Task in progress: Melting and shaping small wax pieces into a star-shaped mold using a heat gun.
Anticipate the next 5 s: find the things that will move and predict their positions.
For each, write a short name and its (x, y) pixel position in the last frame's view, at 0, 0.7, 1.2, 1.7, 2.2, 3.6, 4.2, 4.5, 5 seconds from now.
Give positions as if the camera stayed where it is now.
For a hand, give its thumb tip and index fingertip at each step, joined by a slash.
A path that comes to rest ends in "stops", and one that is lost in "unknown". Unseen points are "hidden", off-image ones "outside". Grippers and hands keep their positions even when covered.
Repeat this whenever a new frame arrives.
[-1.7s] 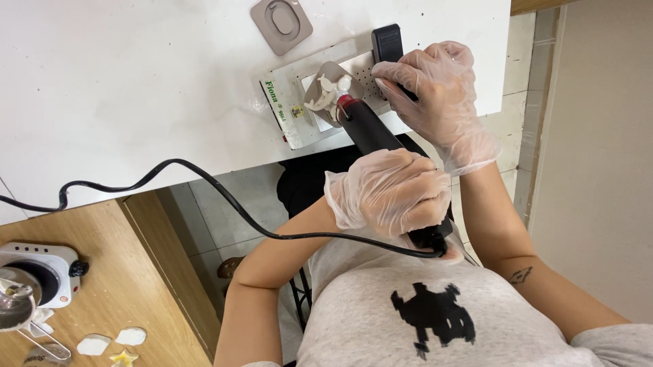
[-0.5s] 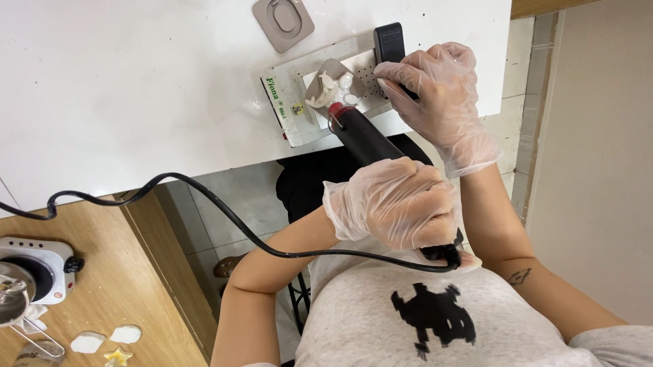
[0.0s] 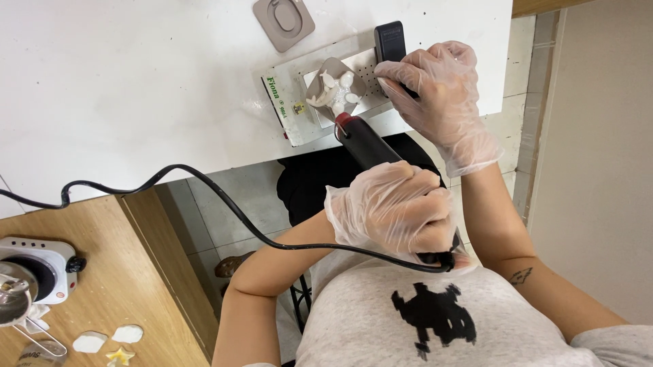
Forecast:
black heat gun with red nozzle: (390, 177) (378, 174) (292, 122) (283, 94) (287, 91) (218, 104) (213, 106) (213, 112) (213, 112)
left hand: (453, 244)/(430, 229) (414, 282)/(401, 231) (291, 158)/(287, 100) (261, 105)/(273, 72) (286, 76)/(277, 58) (226, 68)/(202, 67) (238, 69)/(208, 66) (243, 89)/(206, 79) (282, 100)/(255, 91)
right hand: (386, 81)/(384, 75) (386, 83)/(383, 76) (384, 84)/(382, 76) (386, 84)/(383, 76) (386, 85)/(384, 75) (402, 71)/(402, 63) (405, 55)/(408, 46) (425, 38)/(427, 30) (371, 76)/(371, 55)

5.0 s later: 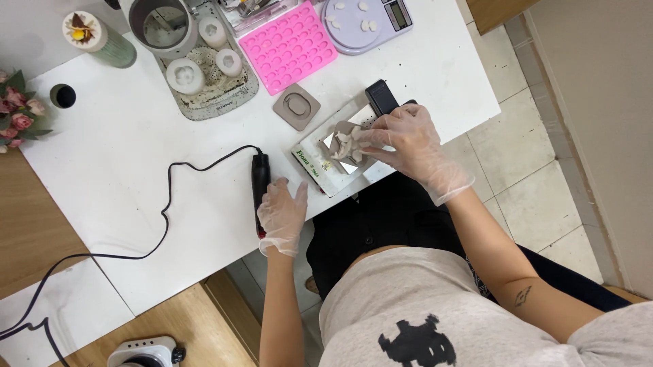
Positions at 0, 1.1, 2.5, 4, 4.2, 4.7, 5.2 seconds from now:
small white wax petal: (363, 6) (363, 6) (321, 55) (427, 184) (416, 221) (375, 254) (362, 283)
left hand: (304, 184)/(283, 182) (279, 232)/(265, 237) (304, 285)/(295, 303) (376, 258)/(376, 237) (383, 265)/(378, 244) (363, 276)/(361, 260) (329, 271)/(356, 264)
right hand: (366, 153)/(360, 138) (384, 82)/(384, 76) (319, 62)/(319, 47) (418, 169)/(406, 146) (413, 202)/(399, 182) (380, 223)/(363, 224) (370, 244)/(361, 230)

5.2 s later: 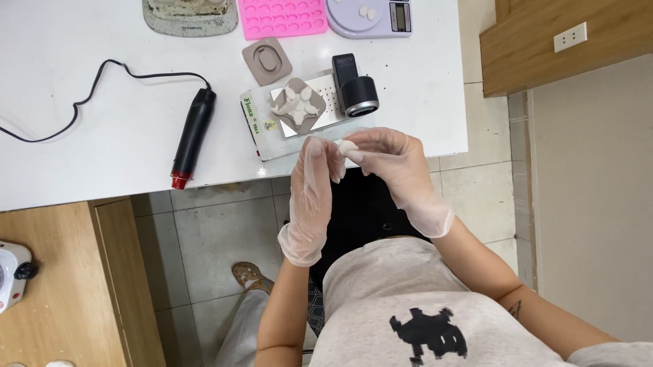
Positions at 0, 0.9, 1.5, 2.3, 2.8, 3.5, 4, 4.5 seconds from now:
small white wax petal: (346, 147) (364, 151) (377, 157) (403, 115) (404, 116) stops
left hand: (312, 144)/(337, 160) (354, 149)/(355, 158) (334, 158)/(332, 160) (299, 131)/(247, 92) (293, 128)/(261, 94) (279, 111)/(271, 99) (277, 107)/(270, 99) (277, 103)/(272, 93)
right hand: (353, 154)/(348, 142) (362, 165)/(363, 139) (377, 169)/(375, 152) (400, 124)/(402, 111) (402, 126)/(403, 112) stops

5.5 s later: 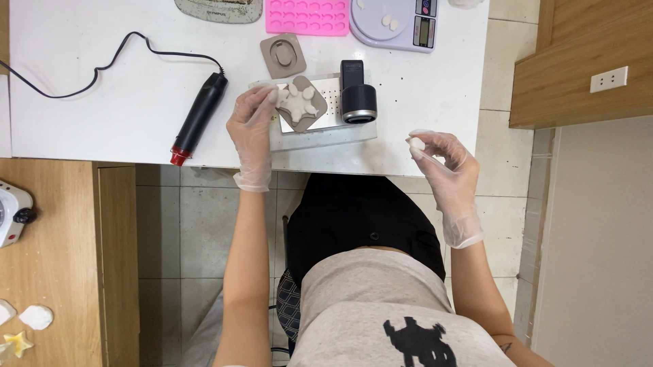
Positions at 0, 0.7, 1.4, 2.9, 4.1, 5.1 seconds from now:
small white wax petal: (417, 144) (428, 130) (426, 116) hidden hidden hidden
left hand: (276, 99)/(276, 90) (292, 112)/(290, 100) (301, 122)/(292, 99) (314, 125)/(312, 108) (317, 129)/(322, 113) (242, 138)/(224, 118)
right hand: (412, 152)/(415, 139) (424, 140)/(426, 128) (423, 125)/(427, 112) unknown

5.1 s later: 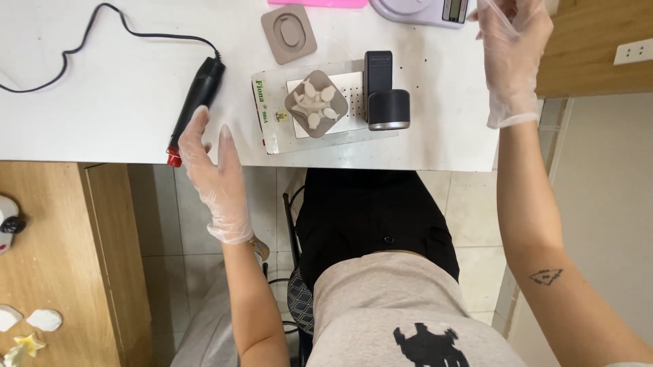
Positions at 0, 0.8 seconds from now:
left hand: (229, 131)/(208, 109) (214, 169)/(155, 163)
right hand: outside (584, 108)/(607, 100)

